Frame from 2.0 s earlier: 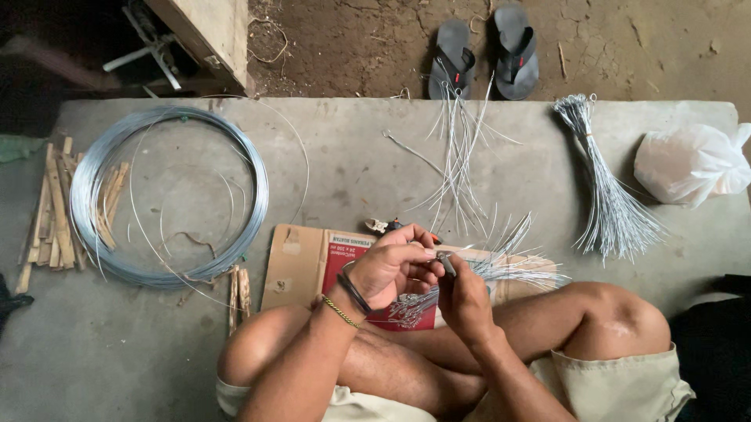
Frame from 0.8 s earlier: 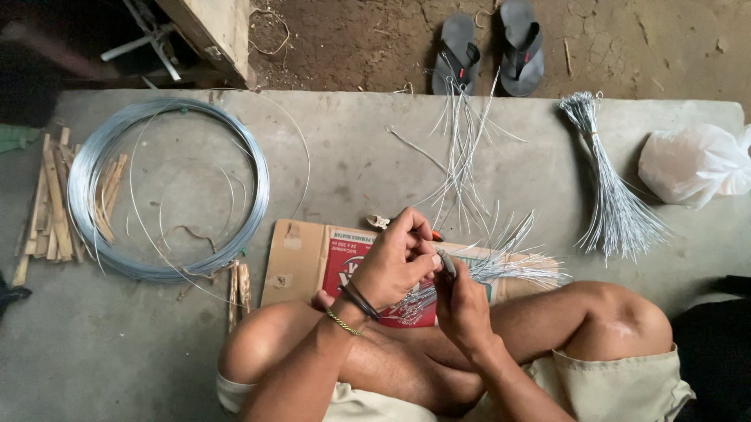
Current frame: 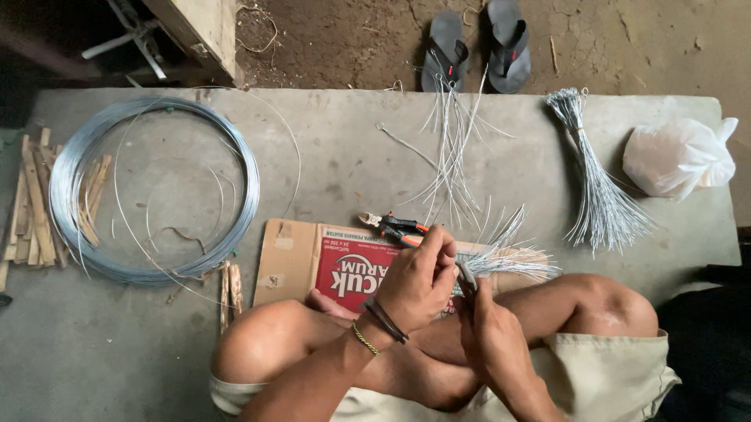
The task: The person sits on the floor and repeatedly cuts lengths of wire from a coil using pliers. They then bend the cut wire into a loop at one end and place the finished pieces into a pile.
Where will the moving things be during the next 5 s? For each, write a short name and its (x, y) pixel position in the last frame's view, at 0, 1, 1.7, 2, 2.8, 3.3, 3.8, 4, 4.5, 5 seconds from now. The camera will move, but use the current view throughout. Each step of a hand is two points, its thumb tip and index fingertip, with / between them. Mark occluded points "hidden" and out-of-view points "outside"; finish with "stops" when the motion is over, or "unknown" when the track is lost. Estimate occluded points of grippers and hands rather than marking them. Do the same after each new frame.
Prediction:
left hand: (453, 264)/(446, 250) (449, 265)/(454, 283) (454, 270)/(453, 281) (456, 274)/(455, 284) (457, 273)/(450, 286) (456, 274)/(445, 284) (455, 269)/(451, 284) (450, 263)/(452, 279) (448, 266)/(448, 279) (447, 267)/(444, 280)
right hand: (461, 306)/(476, 277) (460, 287)/(468, 264) (456, 303)/(465, 284) (458, 301)/(462, 285) (455, 299)/(468, 276) (454, 297)/(463, 284) (455, 302)/(462, 287) (450, 297)/(459, 279) (450, 291)/(461, 269) (449, 290)/(453, 276)

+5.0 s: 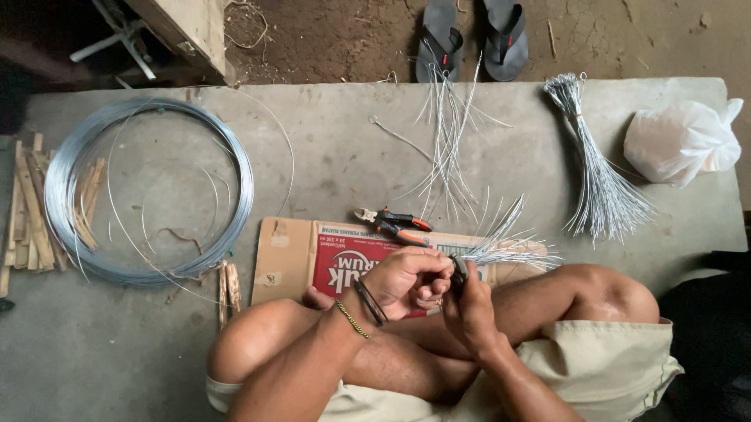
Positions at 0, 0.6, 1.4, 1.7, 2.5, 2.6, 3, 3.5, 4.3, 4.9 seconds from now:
gray metal pliers: (458, 279) (456, 281) (497, 278) (539, 176) (514, 189) stops
wire piece with twisted loop: (453, 264) (448, 262) (404, 224) (364, 203) (373, 213) (373, 216) (376, 219) (404, 219) (237, 198) (401, 206)
left hand: (444, 262)/(441, 275) (448, 263)/(440, 279) (395, 225)/(398, 245) (354, 201)/(359, 220) (357, 193)/(359, 221) (356, 187)/(356, 220) (360, 182)/(363, 208) (419, 226)/(417, 227) (182, 172)/(201, 184) (277, 170)/(250, 145)
right hand: (448, 284)/(452, 270) (445, 289)/(453, 281) (485, 289)/(476, 276) (529, 189)/(546, 167) (414, 245)/(423, 209) (400, 247)/(407, 228) (402, 267)/(394, 240) (401, 258)/(408, 242) (386, 264)/(381, 264) (427, 226)/(424, 221)

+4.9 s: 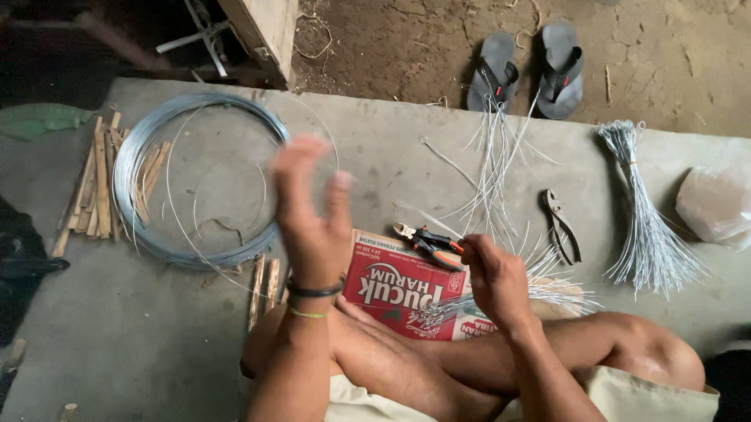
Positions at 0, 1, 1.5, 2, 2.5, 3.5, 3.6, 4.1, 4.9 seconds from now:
orange and black wire cutters: (427, 241) (419, 237) (469, 220) (439, 258) (440, 253) (439, 258) (439, 260) (423, 270) (416, 259)
wire piece with twisted loop: (444, 226) (390, 219) (395, 217) (414, 220) (421, 223) (427, 235) (428, 235) (433, 241) (448, 207)
left hand: (342, 181)/(323, 154) (383, 221)/(386, 218) (388, 220)/(392, 214) (407, 223)/(408, 218) (415, 226)/(417, 223) (423, 237)/(424, 234) (423, 236)/(424, 234) (427, 241)/(430, 238) (481, 276)/(488, 259)
right hand: (468, 250)/(465, 244) (428, 268)/(427, 234) (464, 243)/(466, 218) (426, 280)/(421, 268) (423, 272)/(423, 252) (416, 289)/(422, 280) (416, 288)/(420, 278) (404, 290)/(408, 284) (491, 231)/(466, 226)

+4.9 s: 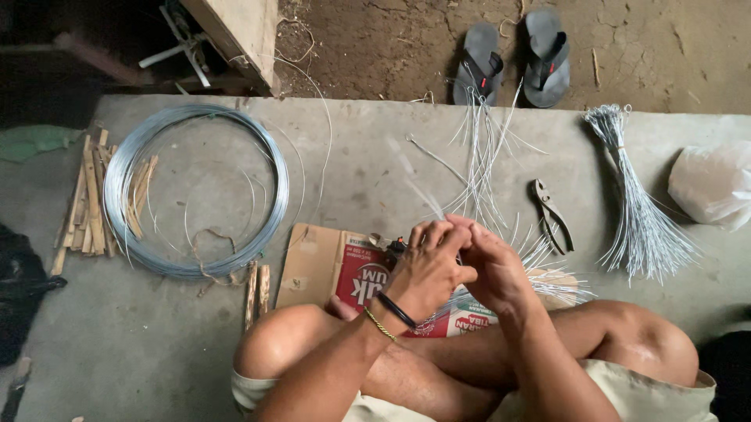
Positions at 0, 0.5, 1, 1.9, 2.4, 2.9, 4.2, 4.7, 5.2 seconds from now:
long wire strand from coil: (327, 129) (327, 129) (378, 133) (419, 226) (394, 219) (436, 245) (420, 224) (456, 281) (435, 260)
left hand: (467, 273)/(473, 255) (420, 226)/(422, 200) (372, 194)/(361, 182) (418, 219)/(418, 207) (398, 208)/(396, 208) (459, 302)/(465, 270) (431, 212)/(433, 208) (502, 292)/(501, 255) (402, 228)/(413, 222)
right hand: (476, 227)/(452, 223) (511, 214)/(529, 188) (509, 276)/(513, 247) (448, 306)/(445, 287) (434, 314)/(432, 314) (462, 292)/(465, 286) (530, 246)/(550, 222) (507, 288)/(495, 267) (524, 268)/(524, 258)

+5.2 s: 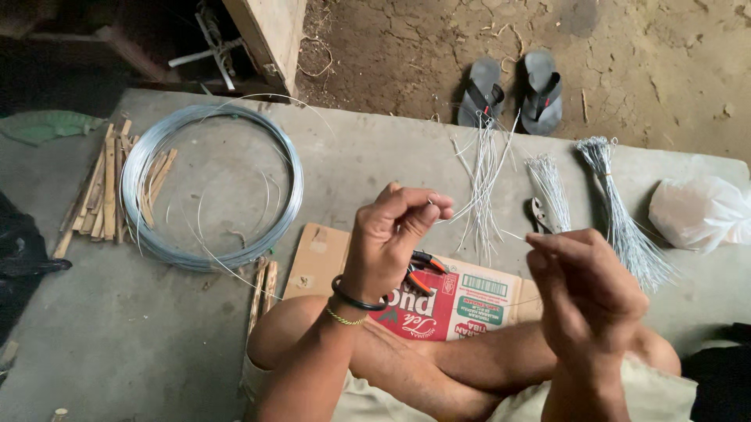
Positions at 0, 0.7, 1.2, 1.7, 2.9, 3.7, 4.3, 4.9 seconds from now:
long wire strand from coil: (475, 219) (471, 224) (469, 228) (453, 214) (474, 238) (462, 231) (455, 228) (468, 266)
left hand: (431, 208)/(440, 205) (462, 226)/(454, 195) (459, 229)/(456, 212) (445, 215)/(439, 211) (468, 249)/(474, 230) (465, 233)/(454, 221) (456, 227)/(438, 221) (465, 267)/(470, 262)
right hand: (537, 251)/(538, 242) (490, 234)/(496, 233) (478, 234)/(485, 231) (444, 233)/(456, 218) (489, 242)/(490, 248) (475, 242)/(479, 244) (465, 239)/(467, 238) (484, 263)/(471, 261)

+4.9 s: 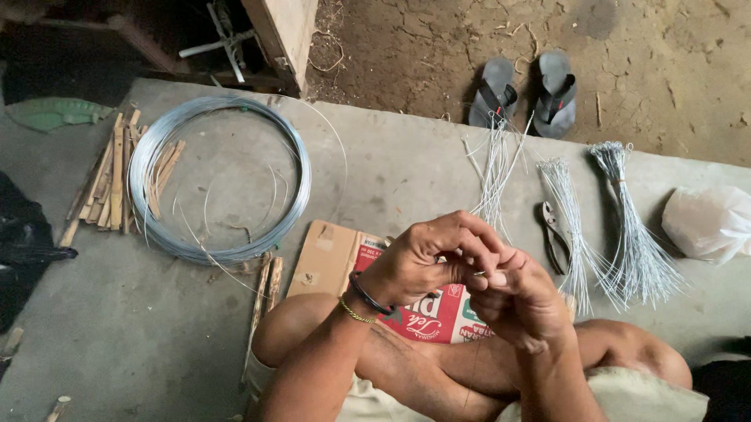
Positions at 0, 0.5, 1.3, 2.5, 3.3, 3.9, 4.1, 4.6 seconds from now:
long wire strand from coil: (483, 273) (483, 254) (484, 246) (481, 266) (496, 235) (487, 249) (488, 243) (464, 243)
left hand: (482, 274)/(487, 271) (487, 261)/(480, 255) (479, 254)/(478, 245) (483, 276)/(484, 264) (480, 242)/(485, 239) (491, 261)/(478, 253) (488, 249)/(478, 246) (453, 245)/(456, 241)
right hand: (499, 271)/(485, 268) (495, 261)/(500, 264) (499, 250)/(502, 258) (498, 267)/(488, 261) (510, 244)/(511, 250) (495, 259)/(499, 266) (497, 251)/(497, 264) (475, 245)/(477, 244)

